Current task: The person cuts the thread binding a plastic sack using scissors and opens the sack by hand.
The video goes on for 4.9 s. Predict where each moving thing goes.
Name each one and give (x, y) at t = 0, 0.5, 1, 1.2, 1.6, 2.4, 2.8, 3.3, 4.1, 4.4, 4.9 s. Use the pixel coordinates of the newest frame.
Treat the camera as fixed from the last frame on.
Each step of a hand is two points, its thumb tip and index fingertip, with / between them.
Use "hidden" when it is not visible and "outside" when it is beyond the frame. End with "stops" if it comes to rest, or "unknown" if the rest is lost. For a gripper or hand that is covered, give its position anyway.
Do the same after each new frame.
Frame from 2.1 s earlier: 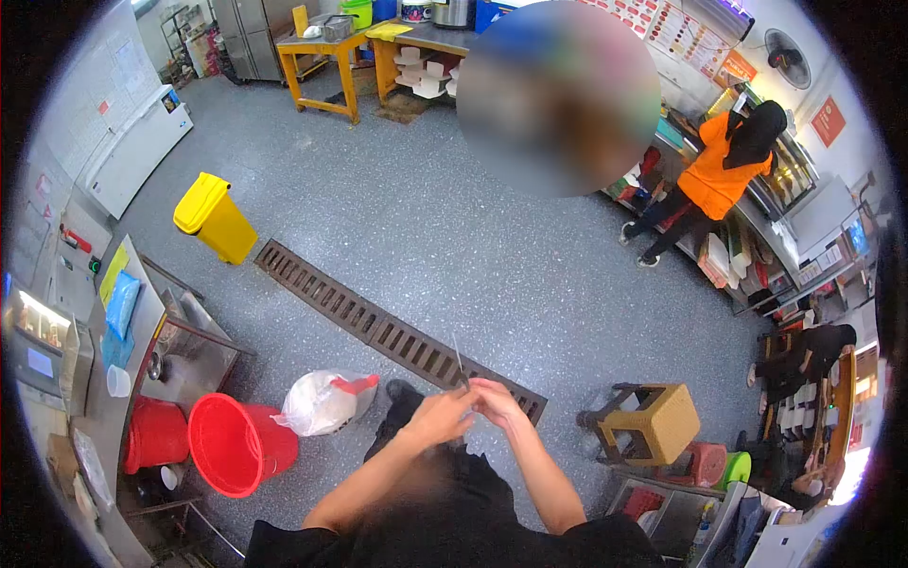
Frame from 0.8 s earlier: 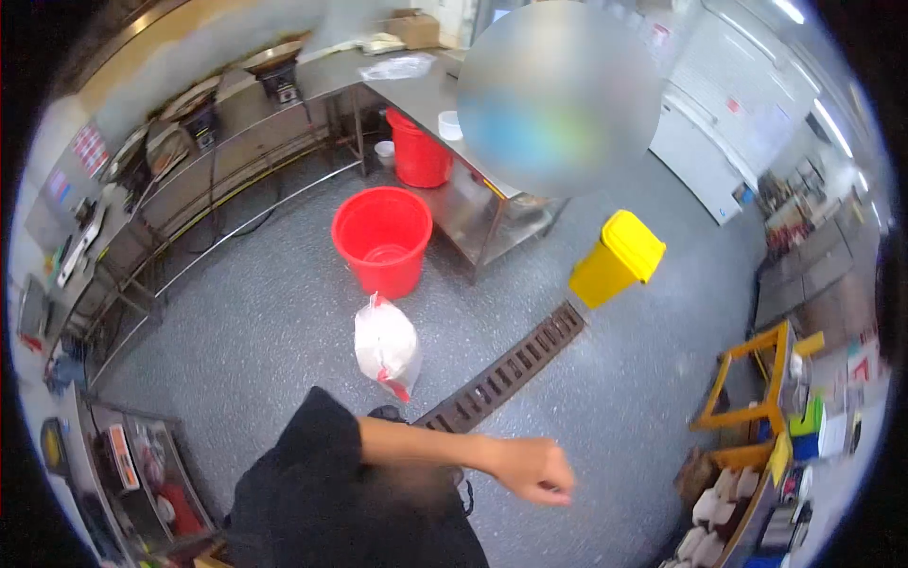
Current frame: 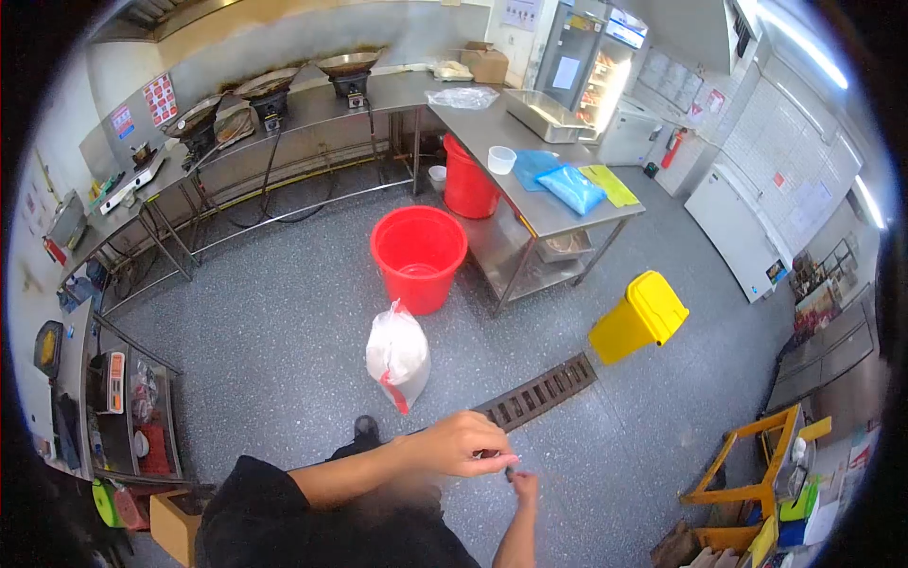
black-handled scissors: (509, 471) (494, 434) (477, 392) (492, 436) (523, 363) (453, 277) (417, 286) (407, 262) (413, 279) (404, 286) (399, 292)
left hand: (510, 462)/(502, 459) (343, 310)/(341, 311) (318, 265)/(317, 267) (338, 242)/(335, 245) (375, 249)/(371, 251) (397, 318)/(395, 319) (399, 297)/(397, 300) (376, 272)/(377, 283) (383, 286)/(385, 289) (385, 282)/(385, 285) (377, 270)/(372, 276)
right hand: (505, 473)/(510, 476) (446, 496)/(450, 502) (473, 394)/(480, 398) (493, 437)/(500, 439) (524, 368)/(527, 369) (456, 279)/(460, 280) (417, 287)/(423, 288) (412, 263)/(414, 263) (419, 281)/(423, 278) (407, 288)/(413, 287) (404, 295)/(408, 292)

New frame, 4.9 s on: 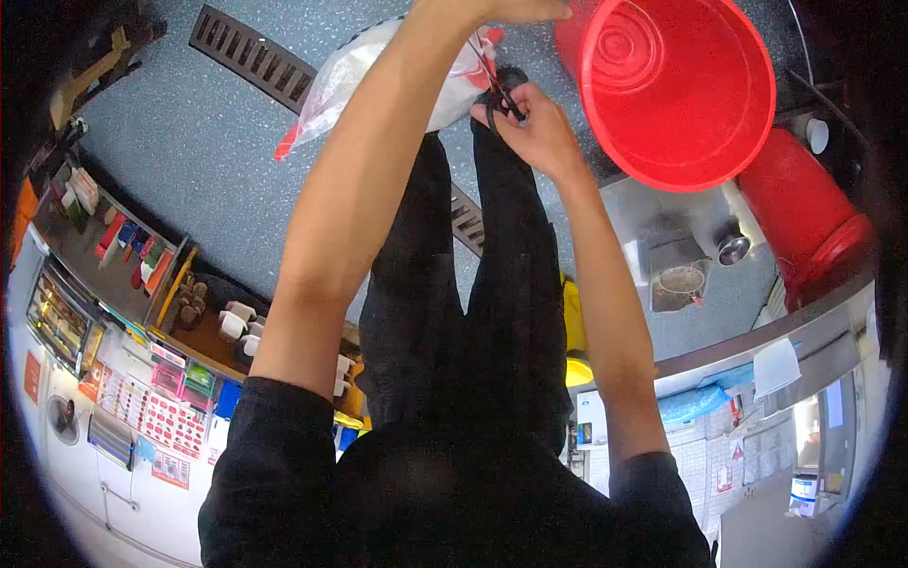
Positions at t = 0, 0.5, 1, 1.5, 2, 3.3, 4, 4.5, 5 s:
black-handled scissors: (497, 88) (512, 91) (513, 89) (515, 88) (513, 93) hidden (607, 243) (616, 373) (609, 405)
left hand: (550, 11)/outside (523, 52)/(520, 34) (542, 54)/(528, 47) (547, 54)/(541, 47) (545, 50)/(542, 44) unknown
right hand: (477, 117)/(513, 106) (494, 118)/(532, 113) (494, 112)/(520, 111) stops

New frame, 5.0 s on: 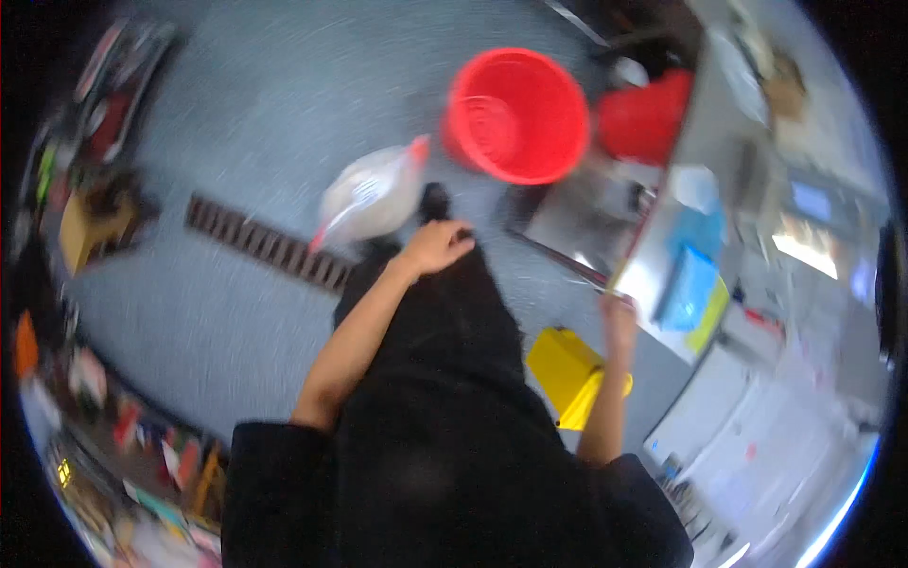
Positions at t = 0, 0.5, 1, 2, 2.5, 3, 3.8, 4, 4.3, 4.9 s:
black-handled scissors: (607, 291) (713, 275) (350, 262) (302, 279) (304, 277) (307, 289) (295, 275) (297, 274) (294, 274) (325, 294)
white plastic sack with red trim: (372, 195) (372, 195) (360, 195) (310, 229) (323, 225) (333, 223) (352, 206) (355, 204) (359, 200) (372, 197)
short piece of white thread: hidden hidden hidden hidden hidden (313, 255) (316, 255) (315, 256) (316, 257) (324, 296)
left hand: (469, 245)/(465, 233) (302, 266)/(298, 258) (314, 245)/(316, 240) (312, 264)/(316, 262) (319, 251)/(323, 246) (314, 261)/(319, 259) (317, 263)/(324, 260) (315, 262)/(322, 259) (316, 262)/(323, 260) (322, 301)/(328, 301)
right hand: (609, 299)/(613, 294) (703, 269)/(708, 279) (376, 269)/(383, 260) (319, 277)/(338, 280) (324, 271)/(345, 272) (326, 283)/(347, 280) (312, 269)/(332, 267) (315, 266)/(334, 265) (311, 263)/(331, 267) (347, 294)/(361, 287)

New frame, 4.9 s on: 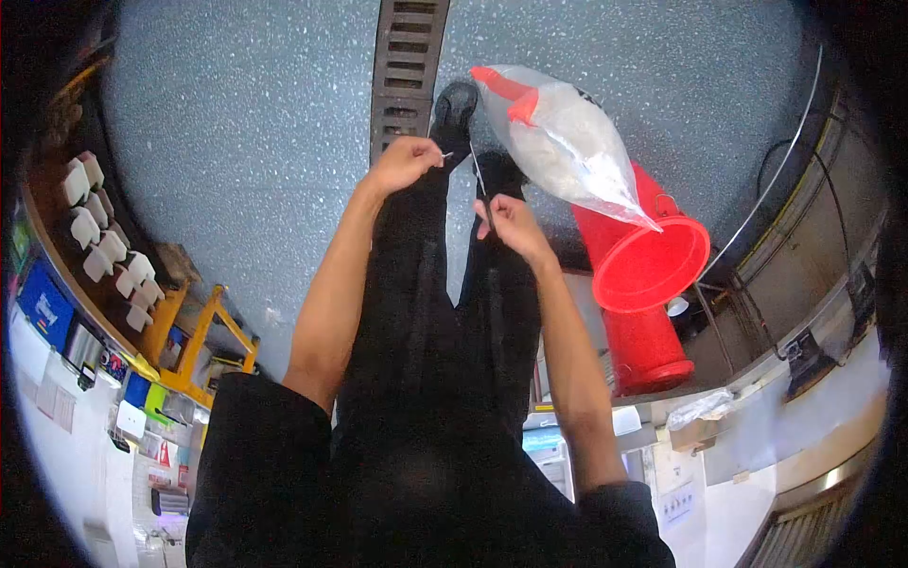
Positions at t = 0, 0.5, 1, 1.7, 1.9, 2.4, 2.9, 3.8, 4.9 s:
black-handled scissors: (481, 190) (602, 299) (543, 452) (559, 442) (565, 458) hidden hidden hidden hidden
short piece of white thread: (447, 155) (506, 193) hidden hidden hidden hidden hidden hidden hidden
left hand: (440, 156)/(440, 163) (503, 200)/(496, 190) (566, 439)/(569, 435) (479, 181)/(471, 169) (430, 199)/(423, 189) (486, 114)/(488, 106) (520, 95)/(536, 96) (517, 108)/(528, 102) (515, 110)/(524, 105)
right hand: (475, 204)/(490, 219) (579, 289)/(575, 289) (533, 438)/(528, 437) (556, 429)/(557, 430) (591, 417)/(597, 412) (563, 205)/(589, 187) (546, 110)/(551, 106) (529, 116)/(536, 109) (531, 121)/(536, 120)

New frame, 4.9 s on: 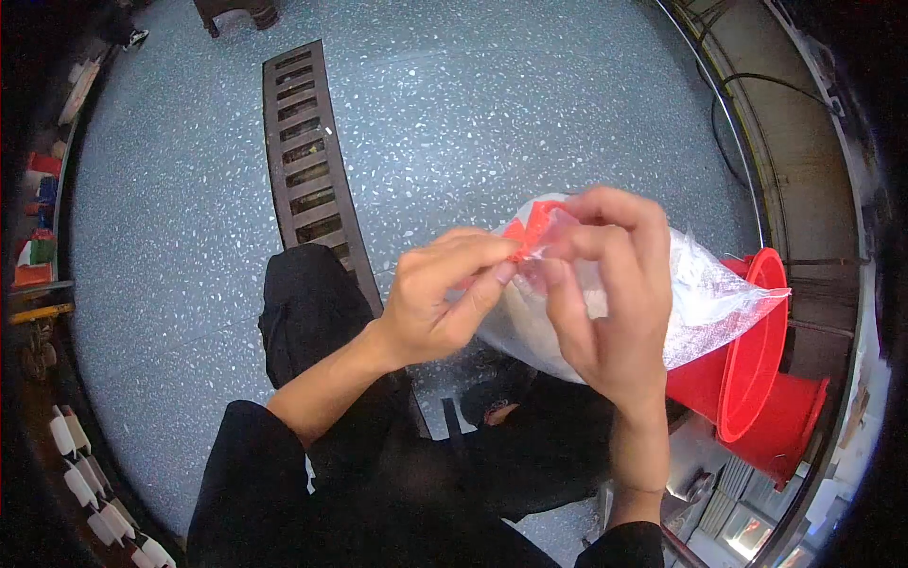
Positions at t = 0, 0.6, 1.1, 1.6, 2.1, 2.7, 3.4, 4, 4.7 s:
left hand: (503, 273)/(513, 252) (495, 280)/(484, 261) (504, 298)/(490, 287) (499, 289)/(497, 279) (510, 292)/(511, 260) (496, 266)/(515, 250) (494, 261)/(503, 255) (492, 257)/(505, 247) (499, 272)/(504, 264)
right hand: (553, 268)/(566, 253) (562, 324)/(552, 297) (523, 319)/(527, 298) (524, 310)/(526, 287) (548, 270)/(554, 265) (547, 284)/(548, 252) (534, 286)/(540, 263) (552, 280)/(557, 258) (524, 285)/(537, 273)

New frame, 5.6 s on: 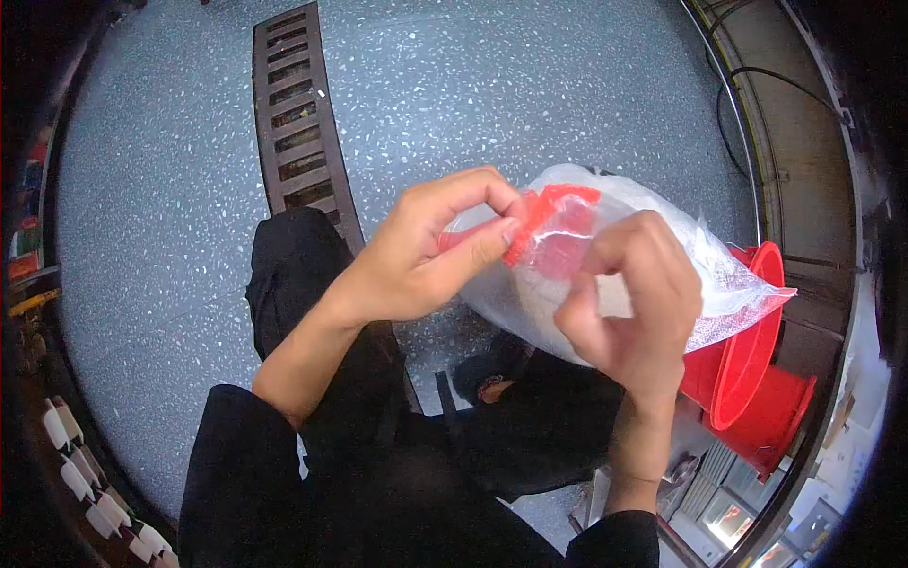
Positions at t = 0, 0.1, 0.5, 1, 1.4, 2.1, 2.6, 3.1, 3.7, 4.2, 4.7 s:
white plastic sack with red trim: (604, 266) (604, 263) (608, 265) (605, 266) (599, 270) (590, 268) (594, 271) (581, 276) (592, 270) (592, 270) (583, 270)
left hand: (517, 240)/(517, 232) (518, 244)/(519, 234) (522, 261)/(519, 249) (520, 263)/(520, 255) (513, 251)/(510, 240) (507, 244)/(500, 231) (507, 263)/(509, 245) (488, 233)/(481, 217) (505, 251)/(502, 238) (497, 249)/(492, 234) (491, 243)/(479, 220)
right hand: (573, 271)/(581, 247) (574, 272)/(586, 246) (549, 271)/(560, 252) (551, 280)/(566, 260) (568, 272)/(579, 244) (561, 282)/(581, 273) (557, 269)/(556, 240) (564, 282)/(575, 266) (536, 271)/(539, 241) (535, 274)/(540, 240) (587, 250)/(600, 240)

